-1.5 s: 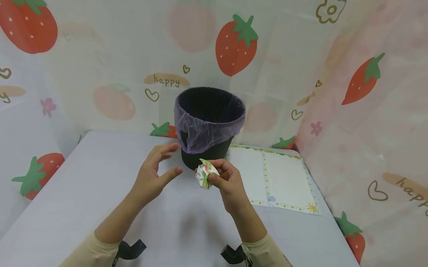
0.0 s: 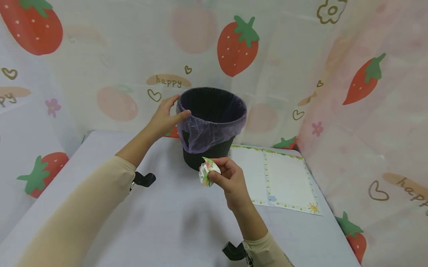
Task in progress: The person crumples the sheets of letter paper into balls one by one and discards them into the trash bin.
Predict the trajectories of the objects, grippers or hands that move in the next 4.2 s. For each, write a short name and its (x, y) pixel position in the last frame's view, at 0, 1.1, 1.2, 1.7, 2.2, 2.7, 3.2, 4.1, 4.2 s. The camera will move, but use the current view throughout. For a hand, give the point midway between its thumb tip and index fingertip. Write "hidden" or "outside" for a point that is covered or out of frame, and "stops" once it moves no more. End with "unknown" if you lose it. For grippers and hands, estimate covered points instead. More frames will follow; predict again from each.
crumpled paper ball: (209, 171) (211, 171) (212, 169) (215, 161) (216, 149) (226, 118) (227, 93) (217, 84) hidden
right hand: (207, 165) (209, 164) (210, 163) (213, 156) (214, 144) (222, 118) (224, 94) (212, 86) unknown

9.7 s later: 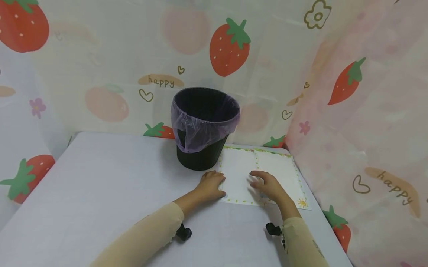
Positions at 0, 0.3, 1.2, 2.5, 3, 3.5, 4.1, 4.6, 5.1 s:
letter paper sheet with floral border: (239, 175) (238, 179) (234, 189) (230, 204) (231, 205) (230, 203) (232, 202) (235, 199) (232, 177)
left hand: (222, 183) (220, 186) (211, 200) (204, 213) (204, 214) (204, 213) (204, 211) (204, 198) (200, 178)
right hand: (245, 175) (244, 183) (240, 196) (248, 177) (244, 178) (250, 170) (254, 176) (260, 176) (264, 167)

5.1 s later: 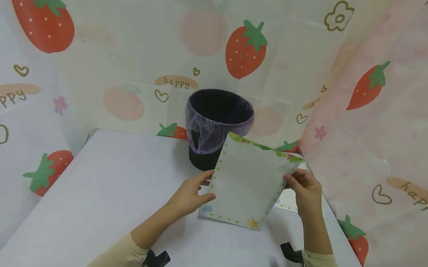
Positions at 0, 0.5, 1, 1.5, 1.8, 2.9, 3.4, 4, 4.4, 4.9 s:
letter paper sheet with floral border: (246, 180) (234, 165) (223, 169) (214, 165) (208, 157) (208, 173) (214, 183) (211, 196) (203, 185) (202, 193)
left hand: (213, 180) (202, 168) (201, 166) (198, 161) (194, 158) (199, 160) (209, 169) (206, 175) (195, 160) (199, 163)
right hand: (278, 171) (266, 158) (248, 152) (237, 154) (229, 154) (205, 181) (209, 182) (216, 177) (205, 175) (203, 178)

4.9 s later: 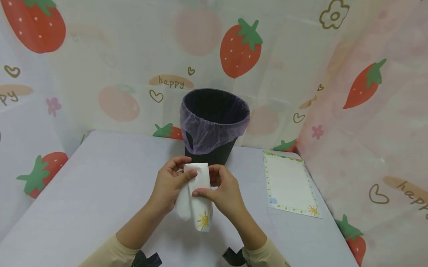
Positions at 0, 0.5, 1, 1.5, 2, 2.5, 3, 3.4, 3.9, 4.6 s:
letter paper sheet with floral border: (196, 194) (208, 191) (204, 192) (208, 197) (206, 185) (200, 176) (205, 183) (207, 190) (205, 184) (205, 185)
left hand: (194, 163) (204, 172) (207, 176) (209, 184) (206, 178) (200, 172) (206, 182) stops
right hand: (198, 179) (208, 174) (205, 176) (207, 174) (208, 170) (204, 173) (203, 177) (201, 173) (202, 179) (203, 177)

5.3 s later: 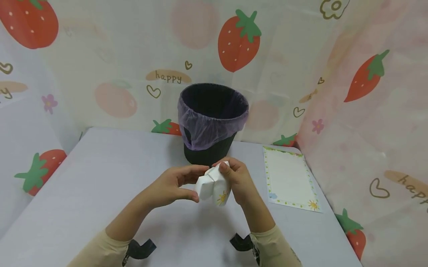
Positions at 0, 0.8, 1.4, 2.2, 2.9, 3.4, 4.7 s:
letter paper sheet with floral border: (215, 184) (209, 188) (209, 184) (205, 177) (208, 172) (210, 173) (198, 181)
left hand: (204, 181) (205, 182) (205, 179) (199, 174) (202, 177) (205, 176) (200, 169)
right hand: (215, 164) (204, 169) (204, 167) (200, 178) (202, 171) (204, 168) (197, 181)

